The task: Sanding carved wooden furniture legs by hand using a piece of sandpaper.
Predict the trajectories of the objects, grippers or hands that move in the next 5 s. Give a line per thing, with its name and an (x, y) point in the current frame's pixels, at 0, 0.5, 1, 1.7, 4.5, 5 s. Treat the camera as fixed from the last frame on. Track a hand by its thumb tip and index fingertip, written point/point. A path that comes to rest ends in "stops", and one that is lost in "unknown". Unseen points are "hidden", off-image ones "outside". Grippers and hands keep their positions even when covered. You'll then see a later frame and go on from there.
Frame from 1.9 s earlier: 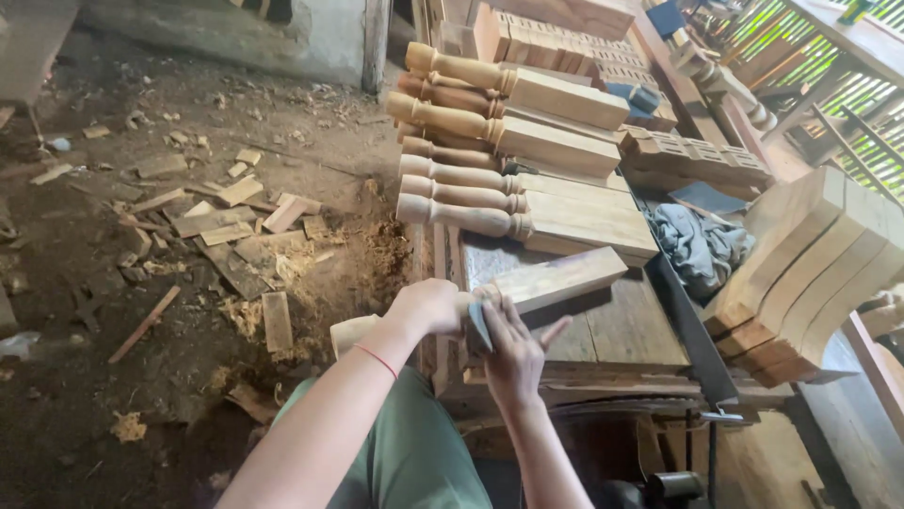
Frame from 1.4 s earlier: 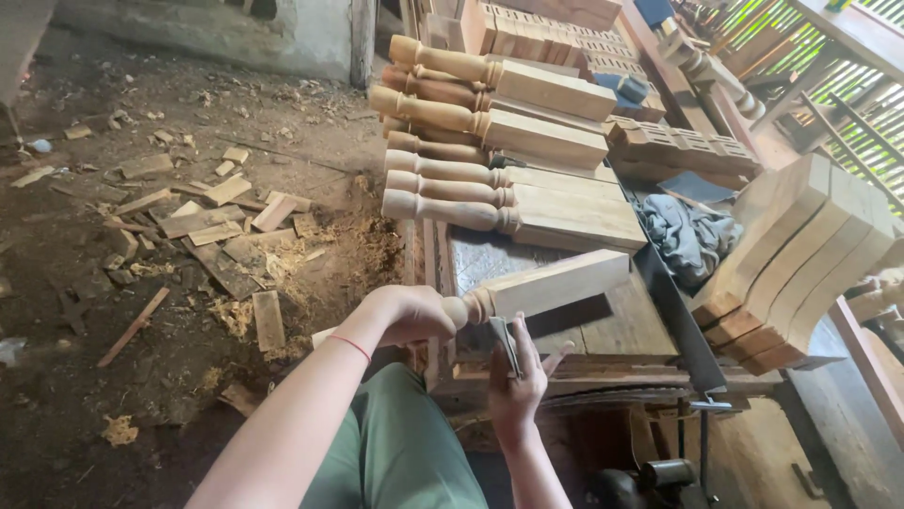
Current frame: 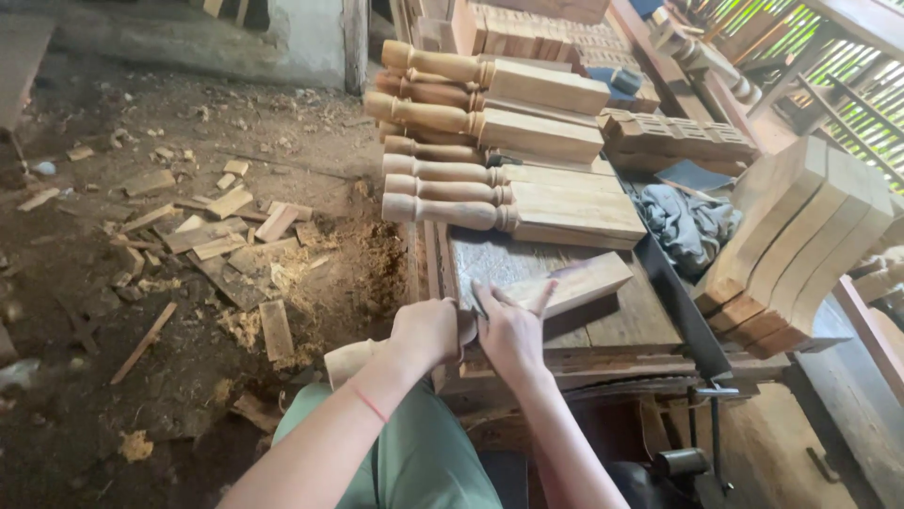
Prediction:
turned wooden furniture leg: (483, 314) (478, 334) (487, 319) stops
folded gray sandpaper: (468, 296) (553, 280) (558, 275) (558, 272) (556, 289) (552, 292)
right hand: (482, 315)/(476, 285) (540, 284)/(545, 292) (543, 277)/(550, 283) (542, 274)/(549, 273) (546, 287)/(548, 274) (544, 292)/(546, 275)

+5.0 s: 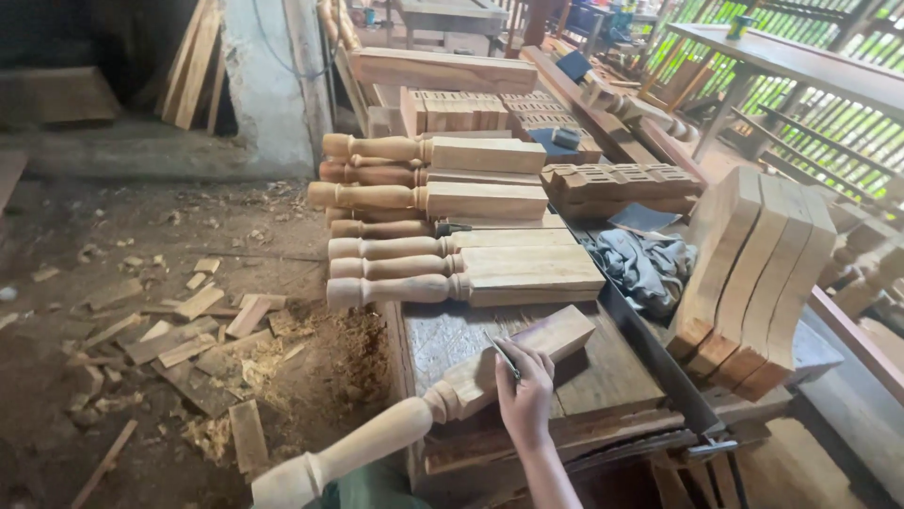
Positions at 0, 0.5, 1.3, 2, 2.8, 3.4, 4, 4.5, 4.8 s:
turned wooden furniture leg: (442, 402) (439, 409) (441, 404) (434, 400) (429, 403) (431, 399) (427, 406) stops
folded gray sandpaper: (506, 359) (504, 367) (499, 365) (439, 439) (421, 400) (439, 426) (414, 402) (412, 400) (424, 420)
right hand: (497, 360)/(496, 341) (495, 366)/(494, 349) (490, 367)/(491, 350) (436, 438)/(434, 417) (422, 405)/(412, 376) (432, 432)/(433, 406) (425, 406)/(415, 382) (423, 406)/(413, 381) (431, 424)/(423, 394)

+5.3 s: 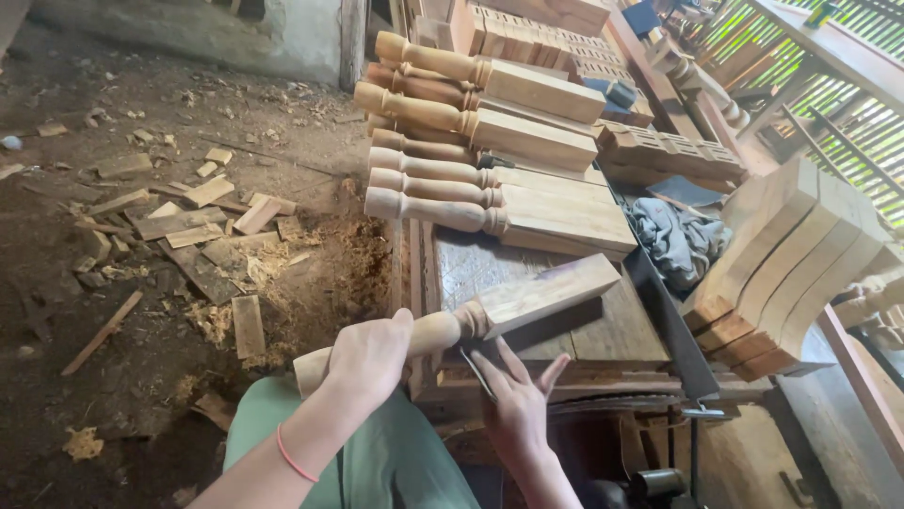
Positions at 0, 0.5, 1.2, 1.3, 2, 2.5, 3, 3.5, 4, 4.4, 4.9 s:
folded gray sandpaper: (476, 370) (498, 360) (477, 326) (463, 306) (473, 331) (469, 313) (470, 317) (466, 311) (468, 313) (463, 308) (468, 314)
left hand: (393, 343)/(391, 334) (455, 349)/(434, 319) (444, 339)/(438, 328) (445, 327)/(438, 330) (446, 335)/(430, 339) (439, 340)/(428, 339) (439, 332)/(437, 329) stops
right hand: (481, 377)/(474, 355) (491, 356)/(494, 333) (470, 328)/(471, 297) (464, 311)/(463, 284) (467, 326)/(469, 309) (463, 318)/(470, 297) (472, 320)/(467, 295) (481, 319)/(470, 288) (469, 325)/(470, 288) (469, 317)/(467, 286) (490, 325)/(470, 290)

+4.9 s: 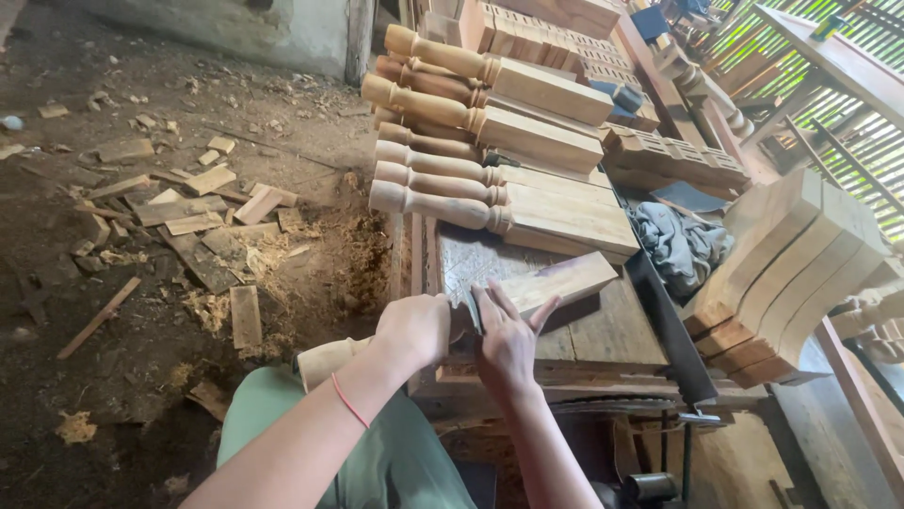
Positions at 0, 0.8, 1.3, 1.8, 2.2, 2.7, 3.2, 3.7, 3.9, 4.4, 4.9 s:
folded gray sandpaper: (472, 310) (519, 397) (539, 413) (475, 347) (465, 298) (478, 304) (483, 334) (480, 337) (494, 359) (462, 334) (456, 334)
left hand: (442, 329)/(438, 322) (452, 334)/(484, 309) (425, 369)/(431, 341) (427, 338)/(422, 323) (426, 339)/(425, 328) (432, 342)/(428, 328) (435, 352)/(428, 336) (437, 345)/(435, 343) (428, 354)/(420, 320) (421, 351)/(408, 333) (411, 341)/(410, 332)
right hand: (493, 321)/(474, 285) (511, 414)/(506, 376) (525, 411)/(529, 384) (480, 346)/(479, 322) (470, 313)/(466, 287) (478, 318)/(487, 293) (472, 331)/(473, 305) (472, 337)/(475, 309) (488, 368)/(490, 341) (457, 331)/(463, 306) (463, 344)/(462, 309)

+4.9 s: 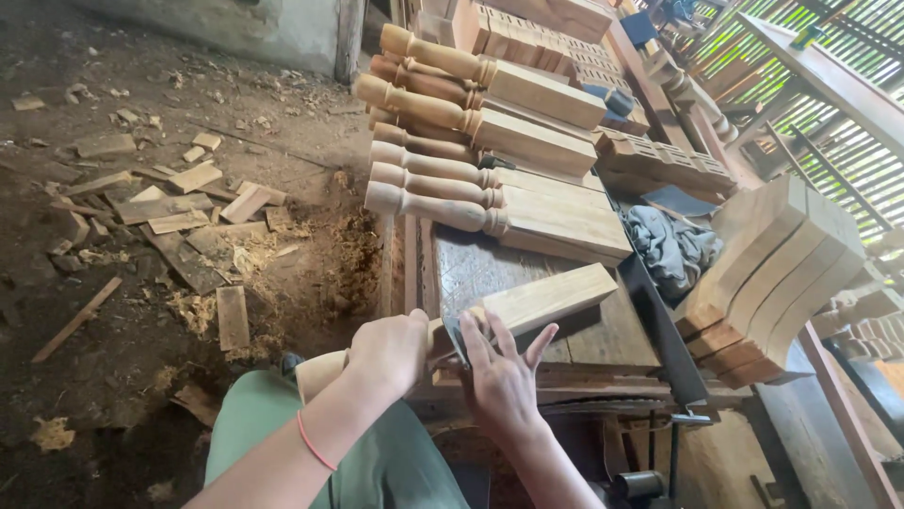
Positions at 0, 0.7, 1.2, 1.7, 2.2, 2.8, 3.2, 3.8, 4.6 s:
turned wooden furniture leg: (463, 327) (466, 330) (472, 330) (477, 314) (470, 311) (472, 312) stops
folded gray sandpaper: (455, 341) (448, 311) (500, 382) (501, 359) (443, 294) (467, 322) (459, 304) (466, 325) (458, 298)
left hand: (409, 349)/(407, 339) (426, 360)/(407, 352) (413, 376)/(410, 359) (422, 356)/(415, 331) (424, 352)/(415, 338) (422, 340)/(416, 331) (423, 341)/(414, 335) (425, 334)/(421, 331) (426, 337)/(422, 324)
right hand: (462, 351)/(461, 316) (456, 317)/(464, 314) (508, 395)/(494, 373) (502, 365)/(498, 343) (447, 308)/(455, 290) (471, 333)/(474, 314) (459, 318)/(462, 300) (469, 335)/(473, 316) (463, 307)/(467, 304)

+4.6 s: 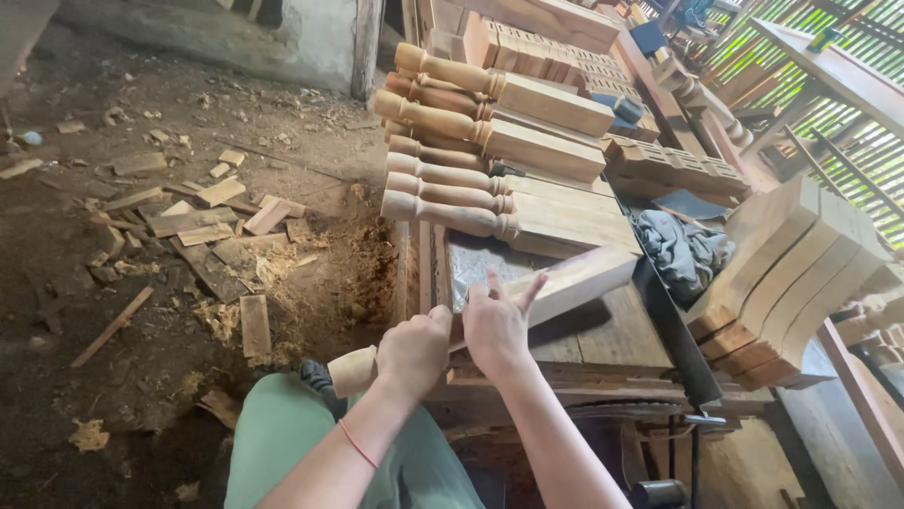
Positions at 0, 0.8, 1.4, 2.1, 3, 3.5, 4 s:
turned wooden furniture leg: (484, 314) (477, 300) stops
folded gray sandpaper: (465, 297) (484, 328) (481, 357) (540, 259) (543, 260) (545, 274) (487, 310)
left hand: (434, 335)/(431, 322) (427, 331)/(419, 323) (426, 321)/(419, 310) (460, 313)/(443, 285) (480, 306)/(487, 288) (441, 318)/(435, 290) (445, 294)/(442, 292)
right hand: (470, 305)/(474, 303) (483, 336)/(479, 316) (488, 365)/(481, 350) (541, 255)/(551, 261) (540, 255)/(554, 255) (547, 279)/(545, 277) (470, 313)/(486, 289)

